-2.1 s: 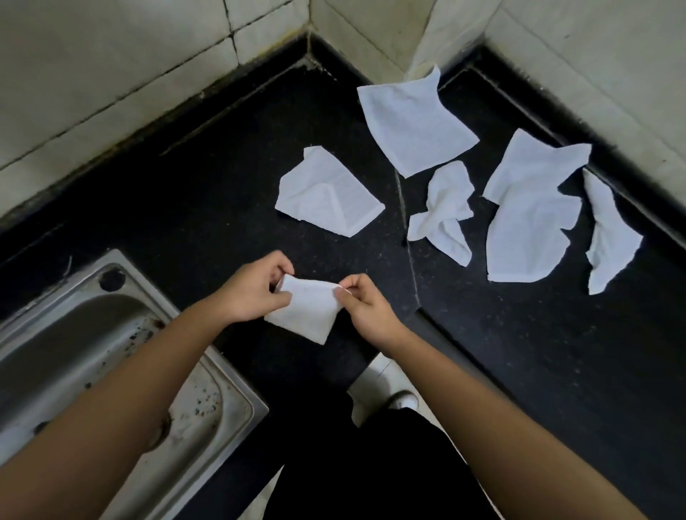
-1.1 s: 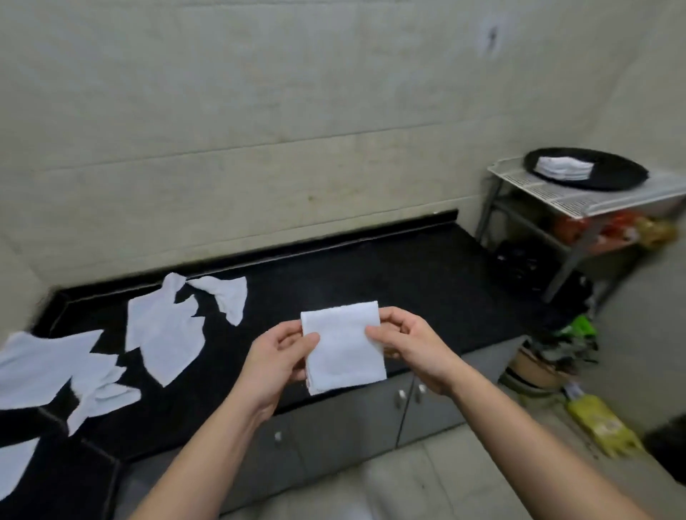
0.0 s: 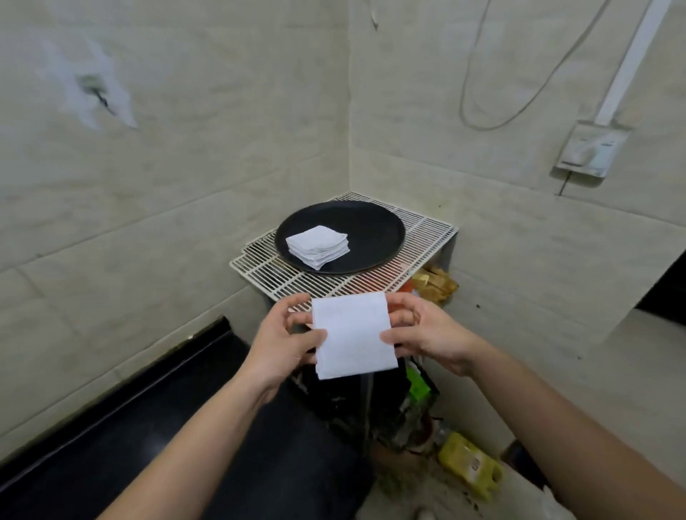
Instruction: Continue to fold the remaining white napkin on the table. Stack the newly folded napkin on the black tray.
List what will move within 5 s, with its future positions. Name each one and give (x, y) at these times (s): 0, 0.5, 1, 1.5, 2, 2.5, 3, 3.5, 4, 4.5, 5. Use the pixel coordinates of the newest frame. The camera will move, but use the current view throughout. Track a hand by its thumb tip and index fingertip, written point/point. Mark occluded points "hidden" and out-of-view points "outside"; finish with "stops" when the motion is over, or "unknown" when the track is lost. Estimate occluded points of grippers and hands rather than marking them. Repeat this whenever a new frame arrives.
folded white napkin: (353, 335) (336, 224) (321, 224) (325, 228) (342, 211) hidden hidden hidden hidden hidden hidden
left hand: (325, 335)/(314, 299) (318, 238)/(296, 226) (307, 245)/(296, 230) (309, 252)/(296, 238) (266, 267)/(229, 249) outside unknown
right hand: (382, 339)/(376, 304) (351, 222)/(343, 210) (337, 227)/(326, 217) (342, 232)/(329, 220) (293, 226)/(283, 205) (83, 507)/(41, 460) outside outside outside outside outside

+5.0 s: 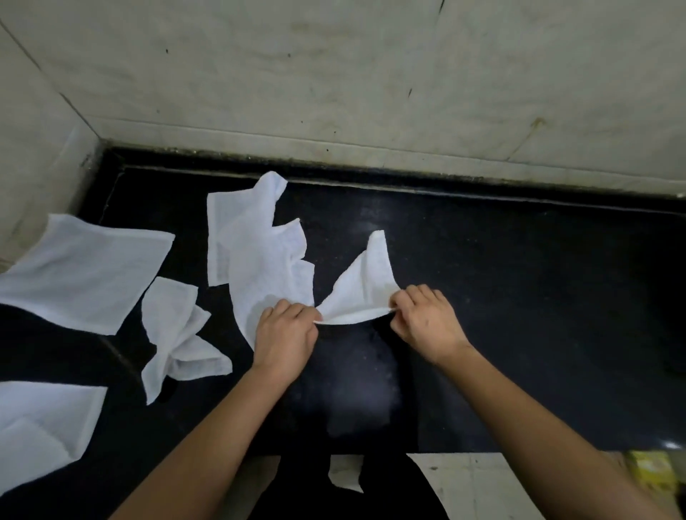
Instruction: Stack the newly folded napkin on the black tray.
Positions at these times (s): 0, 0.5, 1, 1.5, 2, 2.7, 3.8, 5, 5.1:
white cloth napkin: (364, 287) (397, 293) (423, 253) (391, 352) (391, 358) (386, 336) (388, 336) (360, 338) (359, 339)
left hand: (305, 333)/(313, 327) (331, 269)/(335, 265) (374, 260)/(375, 255) (340, 421)/(341, 418) (352, 408)/(349, 409) (343, 313)/(339, 310) (400, 355)/(387, 312) (314, 320)/(319, 321) (319, 321)/(320, 317)
right hand: (400, 319)/(399, 309) (485, 291)/(485, 282) (529, 278)/(527, 269) (461, 416)/(458, 408) (464, 409)/(465, 407) (452, 319)/(452, 316) (442, 331)/(453, 328) (342, 337)/(346, 318) (360, 329)/(359, 316)

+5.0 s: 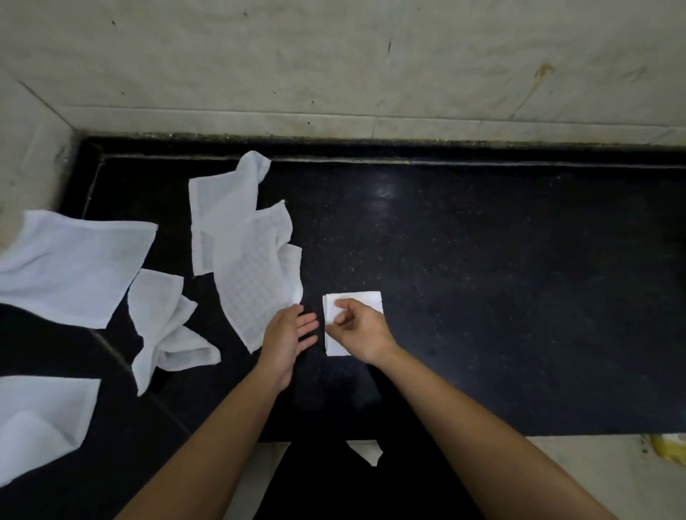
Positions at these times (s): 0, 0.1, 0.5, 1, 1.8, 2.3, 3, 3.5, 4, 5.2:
white cloth napkin: (353, 322) (351, 323) (352, 323) (352, 324) (344, 337) (364, 311) outside outside outside outside
left hand: (298, 307)/(305, 308) (302, 308)/(305, 304) (339, 336)/(335, 298) (344, 332)/(333, 302) (332, 323)/(335, 271) (349, 293)/(354, 284) outside outside outside outside
right hand: (328, 323)/(332, 303) (345, 315)/(345, 301) (363, 336)/(371, 297) (374, 332)/(388, 299) (365, 337)/(365, 335) (394, 298)/(401, 309) outside outside outside outside

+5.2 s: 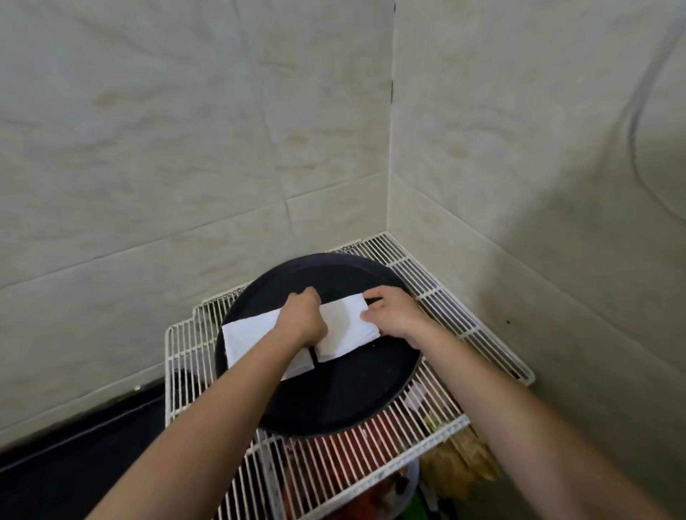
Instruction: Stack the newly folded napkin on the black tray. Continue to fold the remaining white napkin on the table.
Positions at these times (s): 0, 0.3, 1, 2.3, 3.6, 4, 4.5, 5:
white cloth napkin: (344, 327) (347, 329) (333, 347) hidden hidden hidden hidden hidden
left hand: (318, 325)/(316, 303) (324, 326)/(318, 298) outside unknown
right hand: (365, 315)/(364, 296) (363, 310)/(368, 289) (50, 450)/(56, 380) unknown

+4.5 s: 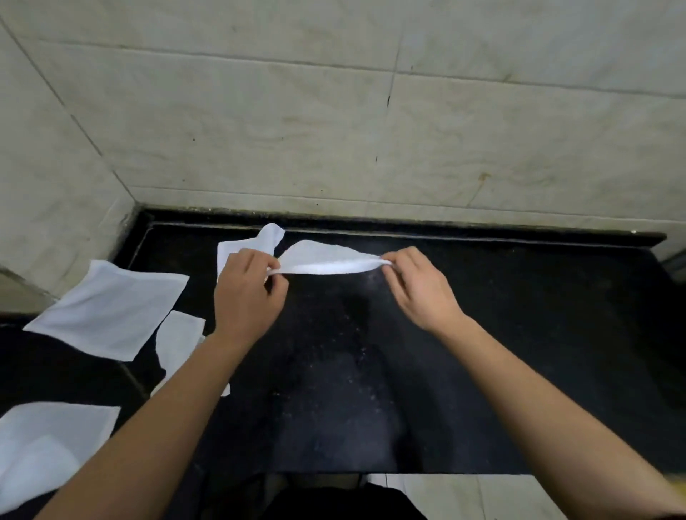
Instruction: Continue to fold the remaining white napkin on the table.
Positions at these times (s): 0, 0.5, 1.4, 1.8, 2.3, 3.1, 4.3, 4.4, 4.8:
white checked-weave napkin: (327, 259) (330, 373) (330, 362) (329, 349) (323, 348) (333, 346) (300, 353) stops
left hand: (273, 273)/(272, 268) (277, 454)/(282, 444) (283, 401)/(285, 398) (277, 332)/(275, 328) (308, 346)/(304, 324) (333, 361)/(322, 322) (286, 352)/(283, 328) (287, 360)/(281, 334) (291, 364)/(283, 333)
right hand: (387, 269)/(384, 260) (399, 426)/(378, 392) (383, 374)/(386, 377) (374, 312)/(371, 313) (337, 337)/(340, 314) (362, 336)/(370, 334) (309, 347)/(312, 321) (307, 351)/(313, 320) (308, 355)/(318, 321)

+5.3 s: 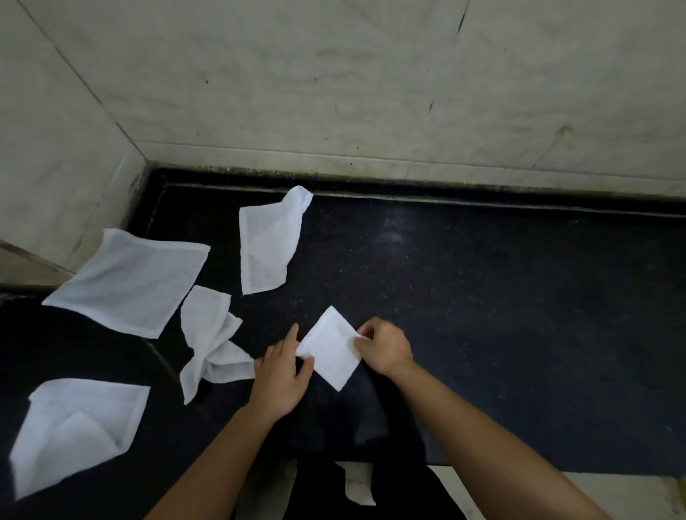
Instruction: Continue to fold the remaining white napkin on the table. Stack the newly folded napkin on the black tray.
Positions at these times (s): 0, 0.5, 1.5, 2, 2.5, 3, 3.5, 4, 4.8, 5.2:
white checked-weave napkin: (333, 348) (361, 339) outside outside outside outside outside outside outside hidden
left hand: (310, 355)/(293, 323) (338, 337)/(341, 329) outside outside outside outside outside outside outside outside
right hand: (359, 341)/(359, 339) (374, 336)/(377, 328) outside outside outside outside outside outside outside outside

